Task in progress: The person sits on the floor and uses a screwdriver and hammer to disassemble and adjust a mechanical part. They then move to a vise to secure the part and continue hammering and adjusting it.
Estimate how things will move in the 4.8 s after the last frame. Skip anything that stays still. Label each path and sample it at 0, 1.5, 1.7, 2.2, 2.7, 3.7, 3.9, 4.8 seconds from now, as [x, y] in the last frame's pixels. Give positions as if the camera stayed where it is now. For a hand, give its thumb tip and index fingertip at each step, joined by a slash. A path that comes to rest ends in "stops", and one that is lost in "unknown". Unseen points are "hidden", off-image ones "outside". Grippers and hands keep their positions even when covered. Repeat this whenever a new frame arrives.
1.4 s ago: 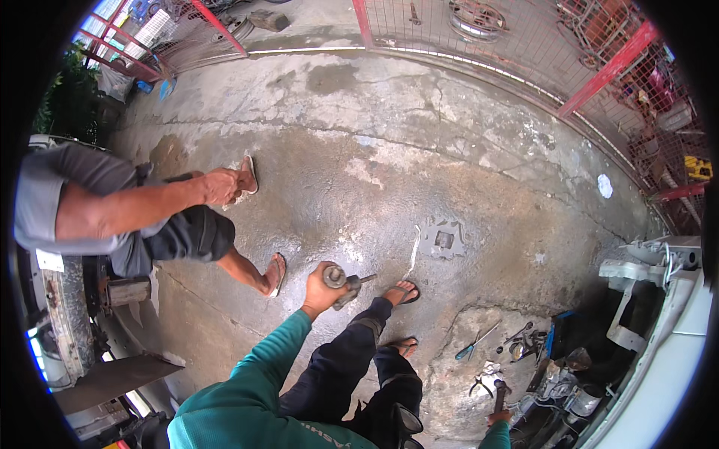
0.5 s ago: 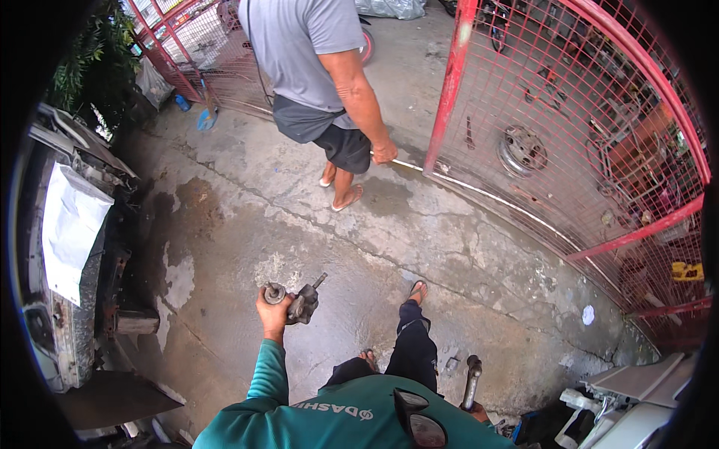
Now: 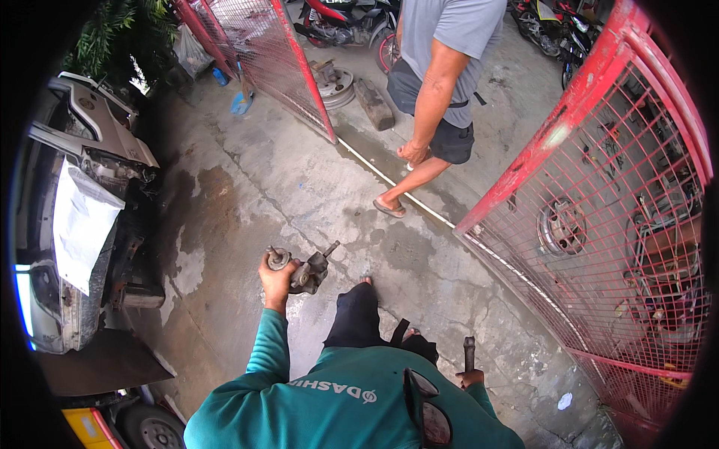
grey metal steering gear housing with shafts: [304, 272] [335, 59] [328, 53] [316, 50] [308, 52] [300, 75] stops
ball-peen hammer with metal handle: [470, 359] hidden [469, 132] [427, 65] [386, 43] [336, 50] [334, 50] [334, 42]
left hand: [294, 261]/[281, 252] [332, 56]/[323, 59] [323, 50]/[315, 53] [305, 48]/[302, 53] [302, 51]/[295, 55] [296, 72]/[290, 72] stops
right hand: [454, 375]/[460, 378] [462, 145]/[465, 149] [456, 123]/[460, 126] [422, 58]/[427, 56] [383, 38]/[386, 36] [331, 50]/[335, 52] [329, 49]/[332, 52] [331, 40]/[332, 43]

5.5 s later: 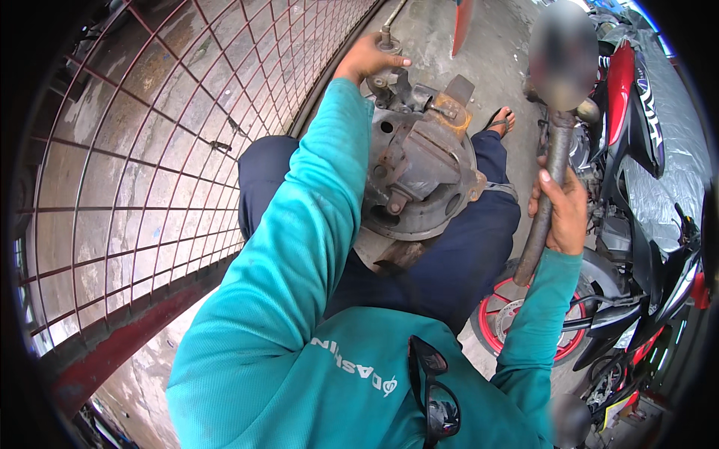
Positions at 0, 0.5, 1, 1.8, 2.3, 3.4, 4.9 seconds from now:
grey metal steering gear housing with shafts: [395, 85] [397, 85] [393, 86] [420, 27] [436, 41] [398, 82] [401, 91]
ball-peen hammer with metal handle: [552, 183] [492, 192] [473, 205] [525, 250] [525, 250] [466, 206] [515, 149]
left hand: [409, 65]/[394, 43] [406, 65]/[394, 44] [402, 68]/[390, 45] [359, 2]/[372, 5] [370, 5]/[385, 8] [403, 62]/[391, 41] [409, 73]/[392, 53]
right hand: [542, 171]/[539, 163] [486, 207]/[495, 195] [468, 213]/[477, 202] [514, 42]/[516, 26] outside [466, 220]/[478, 202] [504, 155]/[503, 151]

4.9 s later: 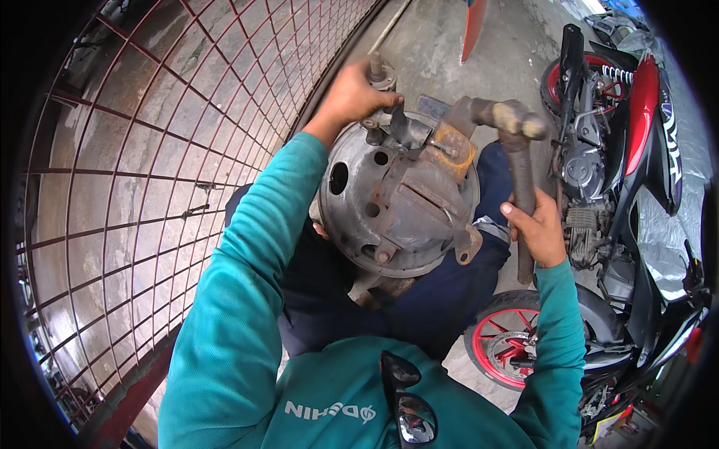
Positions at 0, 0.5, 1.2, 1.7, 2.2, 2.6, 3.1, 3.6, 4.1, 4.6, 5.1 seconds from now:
grey metal steering gear housing with shafts: [393, 119] [395, 121] [398, 118] [400, 118] [401, 125] [395, 117] [364, 59] [360, 51] [372, 60] [381, 111] [389, 121]
ball-peen hammer with metal handle: [521, 185] [502, 179] [510, 183] [502, 192] [662, 140] [565, 132] [492, 273] [470, 263] [465, 266] [462, 269] [464, 276]
left hand: [402, 99]/[385, 72] [403, 101]/[387, 71] [405, 100]/[389, 70] [407, 100]/[392, 68] [407, 101]/[392, 70] [401, 93]/[390, 64] [323, 36]/[326, 39] [309, 40]/[316, 44] [322, 42]/[326, 46] [383, 85]/[372, 65] [398, 95]/[388, 71]
right hand: [505, 208]/[506, 199] [496, 201]/[516, 202] [494, 202]/[511, 202] [491, 215]/[502, 212] [679, 149]/[675, 121] [534, 178]/[541, 164] [476, 286]/[483, 287] [459, 293]/[467, 295] stops

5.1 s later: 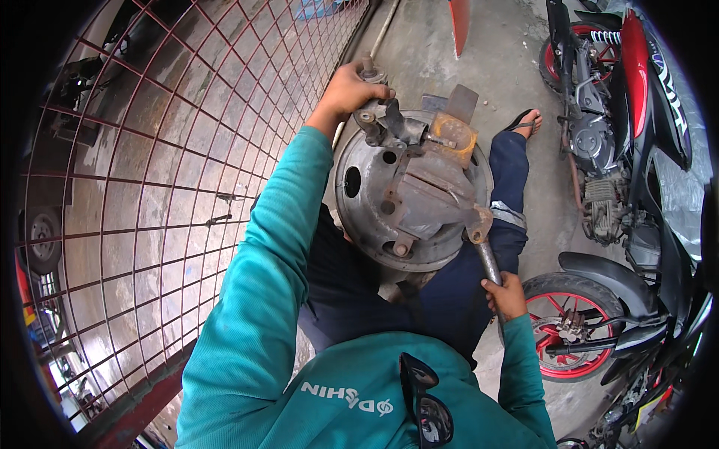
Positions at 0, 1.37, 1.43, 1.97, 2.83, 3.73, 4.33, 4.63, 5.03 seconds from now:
grey metal steering gear housing with shafts: [389, 120] [392, 127] [393, 126] [395, 121] [397, 125] [365, 80] [347, 61] [346, 63] [372, 62]
ball-peen hammer with metal handle: [491, 267] [503, 277] [516, 270] [505, 162] [631, 45] [502, 298] [484, 291] [479, 279] [470, 253]
left hand: [392, 94]/[380, 74] [395, 98]/[378, 76] [394, 98]/[377, 76] [398, 97]/[378, 72] [395, 96]/[379, 75] [326, 58]/[328, 62] [292, 63]/[306, 61] [289, 64]/[300, 66] [314, 61]/[323, 62]
right hand: [483, 281]/[490, 284] [492, 282]/[499, 285] [502, 276]/[509, 280] [500, 182]/[522, 182] unknown

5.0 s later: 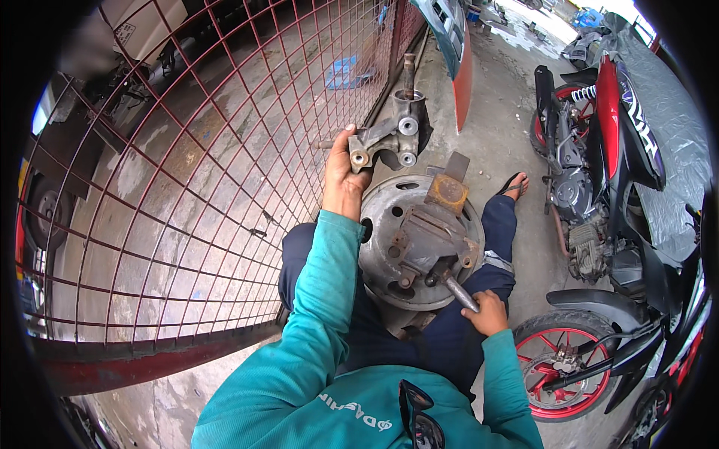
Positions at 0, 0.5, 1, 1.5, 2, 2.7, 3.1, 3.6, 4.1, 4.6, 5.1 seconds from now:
grey metal steering gear housing with shafts: [390, 131] [417, 137] [436, 140] [451, 123] [451, 126] [451, 137] [445, 144] [426, 167] [453, 163] [473, 176] [479, 182]
left hand: [349, 125]/[356, 127] [375, 119]/[385, 123] [380, 117]/[401, 124] [350, 114]/[366, 108] [338, 107]/[350, 112] [354, 118]/[366, 117] [361, 114]/[388, 111] [385, 124]/[405, 108] [385, 113]/[410, 105] [416, 168]/[400, 105] [425, 174]/[410, 116]
right hand: [468, 308]/[477, 298] [415, 181]/[424, 145] [418, 169]/[443, 126] [435, 155]/[469, 106] [434, 159]/[472, 110] [437, 172]/[471, 124] [423, 177]/[487, 128] [411, 187]/[475, 143] [422, 186]/[444, 165] [450, 201]/[457, 180] [450, 210]/[478, 178]

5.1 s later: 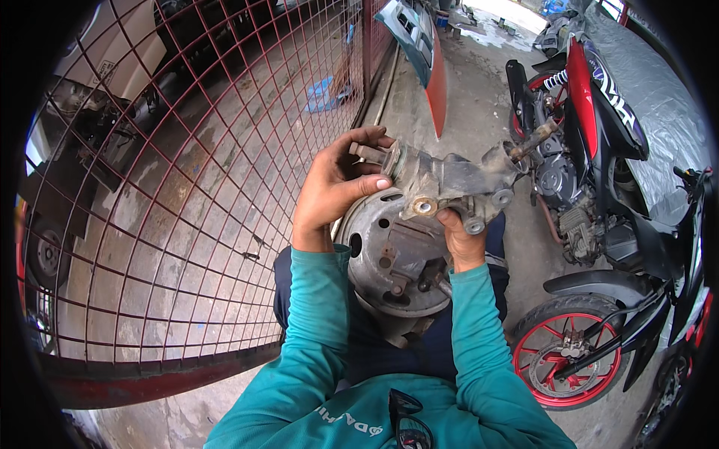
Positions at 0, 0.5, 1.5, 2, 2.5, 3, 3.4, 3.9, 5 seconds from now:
grey metal steering gear housing with shafts: [452, 182] [440, 185] [394, 153] [354, 147] [355, 146] [356, 147] [358, 148] stops
left hand: [394, 181]/[378, 129] [390, 178]/[376, 132] [337, 140]/[359, 137] [297, 142]/[315, 136] [300, 141]/[318, 136] [301, 142]/[319, 137] [303, 143]/[318, 136] [303, 142]/[322, 137] [303, 144]/[327, 135]
right hand: [430, 214]/[453, 179] [421, 214]/[442, 186] [405, 199]/[426, 136] [368, 42]/[370, 37] [362, 48]/[381, 42] [366, 52]/[382, 45] [365, 51]/[385, 44] [368, 52]/[388, 49] [378, 40]/[400, 47]

